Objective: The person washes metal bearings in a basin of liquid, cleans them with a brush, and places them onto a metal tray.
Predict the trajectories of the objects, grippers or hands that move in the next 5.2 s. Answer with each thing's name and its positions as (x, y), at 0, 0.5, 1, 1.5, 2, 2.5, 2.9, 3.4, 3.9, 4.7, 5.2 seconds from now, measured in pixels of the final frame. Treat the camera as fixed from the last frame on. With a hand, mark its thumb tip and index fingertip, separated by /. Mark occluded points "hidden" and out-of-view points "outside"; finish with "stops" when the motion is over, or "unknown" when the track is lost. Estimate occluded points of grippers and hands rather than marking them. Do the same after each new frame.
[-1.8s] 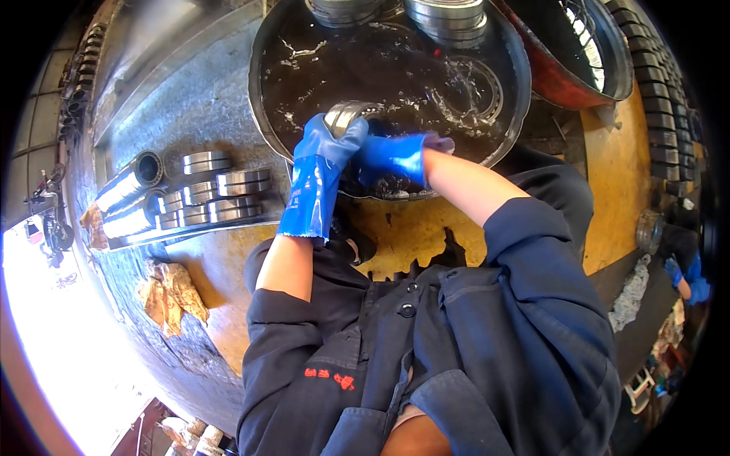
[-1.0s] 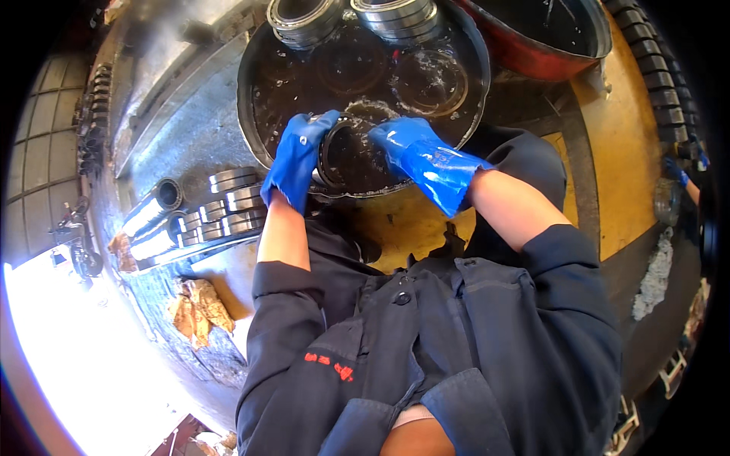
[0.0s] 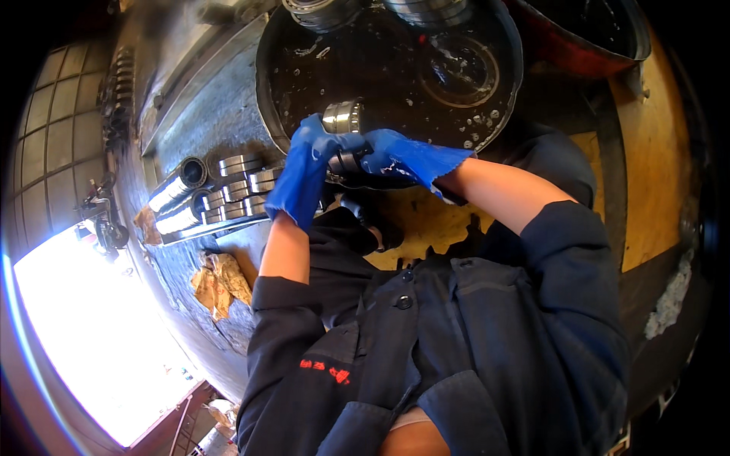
left hand: (346, 136)/(332, 126) (341, 130)/(330, 128) (350, 137)/(332, 138) (360, 140)/(339, 129) (326, 118)/(328, 130) (318, 112)/(332, 126) (318, 107)/(331, 116) (355, 132)/(317, 111) (333, 142)/(310, 118) stops
right hand: (363, 166)/(356, 155) (358, 161)/(352, 152) (363, 166)/(360, 157) (365, 160)/(361, 153) (360, 121)/(340, 138) (348, 101)/(355, 108) (359, 104)/(359, 114) (360, 128)/(377, 110) (351, 132)/(379, 107) (346, 134)/(362, 111) (347, 137)/(372, 113)

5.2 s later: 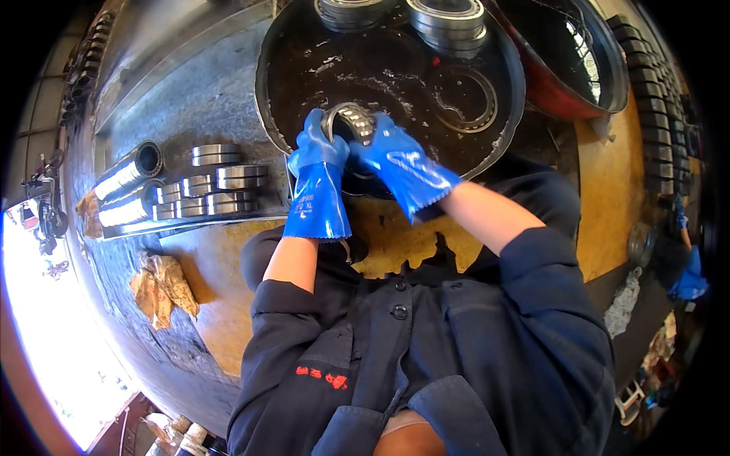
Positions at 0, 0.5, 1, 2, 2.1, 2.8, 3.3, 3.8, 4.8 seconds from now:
right hand: (350, 142)/(374, 122) (345, 153)/(376, 119) (351, 154)/(375, 117) (354, 149)/(373, 119) (352, 149)/(372, 120) (340, 126)/(346, 117) (342, 125)/(353, 109) (342, 135)/(349, 108) (347, 136)/(361, 110)

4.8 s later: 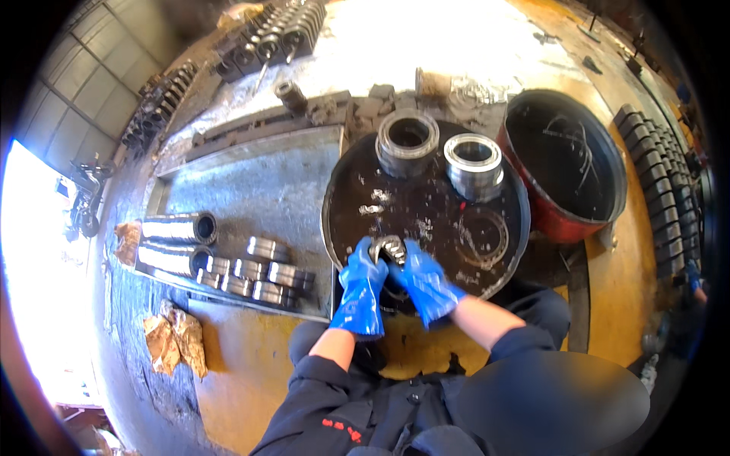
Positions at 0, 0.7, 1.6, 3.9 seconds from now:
right hand: (393, 263)/(406, 243) (387, 254)/(393, 251) (391, 264)/(405, 242) (387, 256)/(393, 248)

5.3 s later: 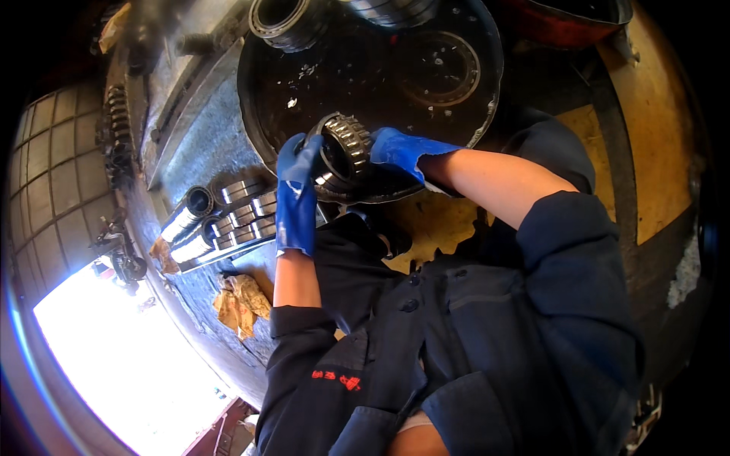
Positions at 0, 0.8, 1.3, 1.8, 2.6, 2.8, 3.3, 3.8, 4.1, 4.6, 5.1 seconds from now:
steel roller bearing: (341, 150) (335, 149) (342, 145) (355, 141) (349, 140) (348, 139) (348, 137) (345, 137) (347, 138) stops
paintbrush with red-tipped handle: (394, 44) (394, 44) (394, 44) (394, 44) (392, 64) (392, 69) (391, 80) (376, 88) (328, 105) (309, 105) (333, 107)
left hand: (310, 137)/(304, 134) (314, 127)/(326, 132) (346, 157)/(314, 135) (359, 158)/(332, 124) (353, 173)/(321, 139) (354, 171)/(323, 137) (354, 172)/(323, 137) (350, 171)/(319, 137) (351, 172)/(323, 138) (355, 171)/(329, 143) (353, 172)/(331, 142)
right hand: (364, 156)/(361, 150) (338, 183)/(344, 165) (365, 192)/(363, 183) (384, 151)/(389, 141) (391, 56)/(390, 25) (398, 43)/(401, 31) (394, 74)/(396, 65) (373, 82)/(373, 71) (355, 95)/(363, 88) (315, 118)/(316, 97) (331, 109)/(334, 98)

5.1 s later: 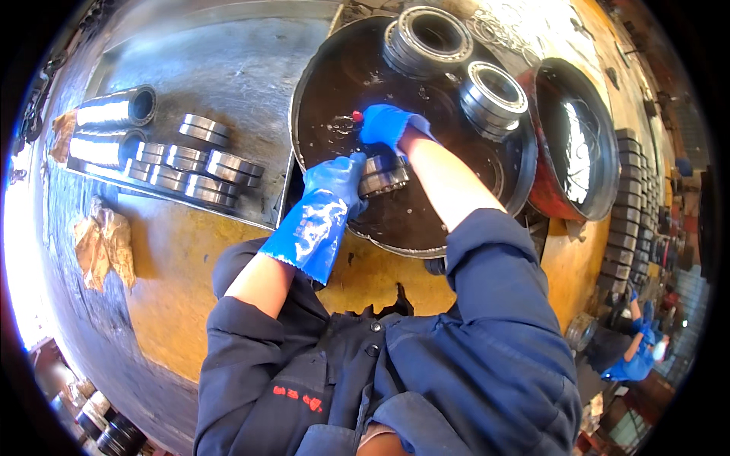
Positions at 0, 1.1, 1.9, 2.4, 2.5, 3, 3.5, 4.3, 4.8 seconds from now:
steel roller bearing: (382, 176) (381, 179) (365, 167) (383, 167) (385, 165) (380, 170) (378, 166) (356, 156) (351, 170)
paintbrush with red-tipped handle: (367, 132) (410, 164) (423, 152) (437, 142) (441, 140) (418, 159) (444, 149) (435, 141) (462, 129)
left hand: (362, 202)/(357, 163) (380, 180)/(377, 150) (350, 185)/(352, 143) (386, 178)/(386, 155) (375, 187)/(376, 148) (370, 184)/(371, 145) (376, 183)/(370, 144) (364, 172)/(346, 152) (359, 141)/(354, 149)
right hand: (364, 132)/(369, 125) (420, 159)/(414, 163) (427, 150)/(414, 159) (444, 145)/(432, 150) (448, 140)/(432, 144) (424, 157)/(415, 164) (449, 154)/(434, 154) (449, 150)/(438, 150) (508, 128)/(514, 123)

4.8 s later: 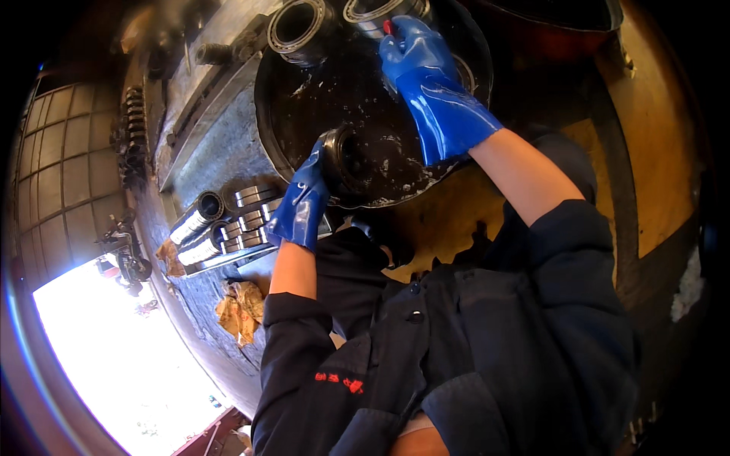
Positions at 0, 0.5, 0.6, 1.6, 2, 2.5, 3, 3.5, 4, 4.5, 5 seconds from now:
steel roller bearing: (341, 160) (343, 154) (344, 153) (368, 140) (368, 141) (367, 144) (372, 141) (369, 143) (373, 141) stops
paintbrush with red-tipped handle: (391, 59) (418, 72) stops
left hand: (324, 138)/(336, 142) (319, 144)/(341, 139) (322, 145)/(345, 141) (306, 149)/(324, 143) (324, 145)/(352, 134) (330, 142)/(355, 133) stops
right hand: (394, 29)/(405, 17) (345, 149)/(359, 138) (340, 183)/(350, 172) (362, 188)/(367, 175) (369, 186)/(375, 170) (370, 187)/(380, 170) (374, 182)/(384, 166) (375, 180)/(382, 164) (377, 180)/(387, 167) stops

